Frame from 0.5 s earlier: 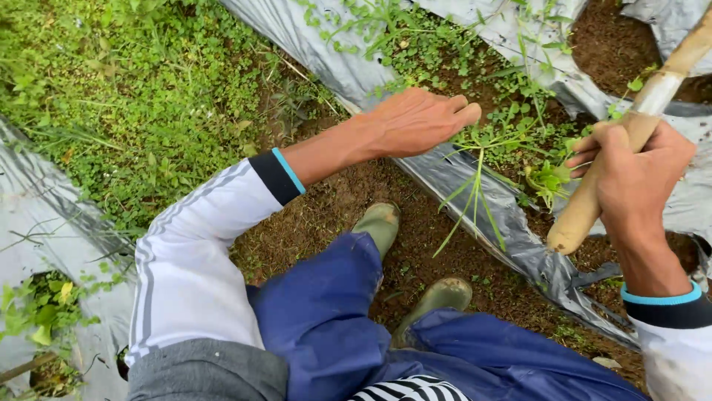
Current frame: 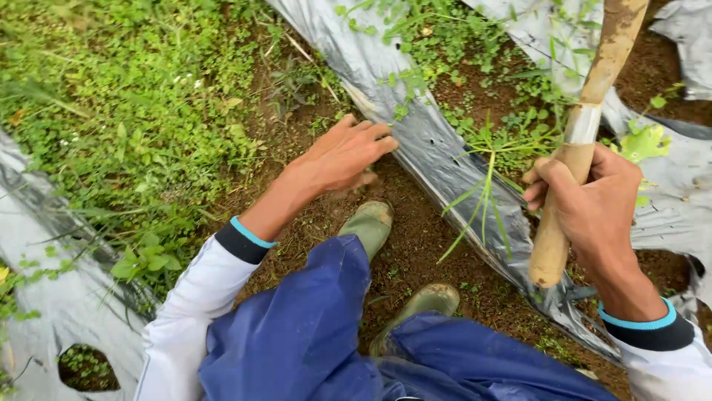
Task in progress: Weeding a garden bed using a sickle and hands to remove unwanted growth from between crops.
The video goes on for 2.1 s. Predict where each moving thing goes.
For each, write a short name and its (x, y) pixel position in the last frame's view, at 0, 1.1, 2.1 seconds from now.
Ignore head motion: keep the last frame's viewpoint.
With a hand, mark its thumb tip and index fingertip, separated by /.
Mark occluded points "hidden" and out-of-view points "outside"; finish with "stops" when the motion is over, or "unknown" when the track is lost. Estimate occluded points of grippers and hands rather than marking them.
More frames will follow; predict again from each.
sickle with wooden handle: (583, 123) (678, 199) (660, 206)
bunch of light green leafy weeds: (642, 145) (603, 172) (609, 192)
left hand: (373, 179)/(392, 145) (558, 186)/(572, 187) (565, 124)/(568, 130)
right hand: (543, 167)/(544, 176) (607, 191)/(633, 204) (589, 196)/(619, 205)

